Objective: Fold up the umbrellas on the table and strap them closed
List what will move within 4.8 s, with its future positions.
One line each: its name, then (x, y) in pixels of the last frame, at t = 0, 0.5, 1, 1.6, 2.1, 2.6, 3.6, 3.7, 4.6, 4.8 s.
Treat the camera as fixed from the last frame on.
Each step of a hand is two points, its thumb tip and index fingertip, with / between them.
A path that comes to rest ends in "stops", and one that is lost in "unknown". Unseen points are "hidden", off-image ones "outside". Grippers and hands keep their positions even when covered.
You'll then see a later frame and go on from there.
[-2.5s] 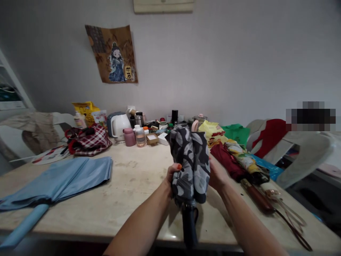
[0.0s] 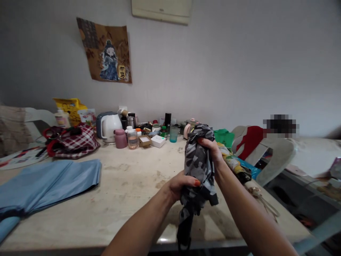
grey camouflage folding umbrella: (197, 174) (198, 166) (193, 163) (193, 161) (200, 158) (207, 160) (194, 166) (193, 165) (186, 160) (185, 159)
left hand: (198, 183)/(203, 178) (203, 186)/(204, 177) (197, 174)/(188, 160) (197, 176)/(188, 160) (202, 184)/(200, 180) (181, 153)/(179, 150) (207, 183)/(190, 154) (207, 183)/(191, 157) (188, 171)/(191, 174) (185, 169)/(189, 174)
right hand: (200, 139)/(197, 129) (200, 135)/(203, 126) (189, 143)/(196, 139) (192, 143)/(199, 142) (200, 142)/(203, 141) (199, 150)/(203, 147) (189, 150)/(195, 148) (189, 150)/(194, 148) (195, 173)/(189, 158) (197, 170)/(190, 164)

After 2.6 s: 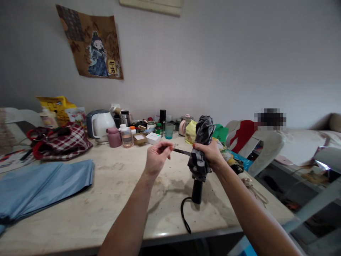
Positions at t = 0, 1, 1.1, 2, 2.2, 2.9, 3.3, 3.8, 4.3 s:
grey camouflage folding umbrella: (201, 154) (188, 161) (188, 160) (180, 156) (179, 155) (178, 156) (178, 155) (179, 155) (181, 154)
left hand: (174, 149)/(173, 146) (201, 177)/(185, 150) (201, 177)/(185, 152) (182, 166)/(185, 169) (178, 164)/(183, 169) (179, 166)/(182, 167) (180, 168)/(183, 167) (180, 169)/(182, 167) (185, 168)/(181, 157)
right hand: (192, 145)/(197, 142) (183, 146)/(189, 143) (183, 145)/(188, 143) (189, 168)/(184, 153) (191, 165)/(184, 159) (208, 168)/(206, 156) (200, 169)/(199, 167) (200, 167)/(197, 166) (203, 169)/(210, 177)

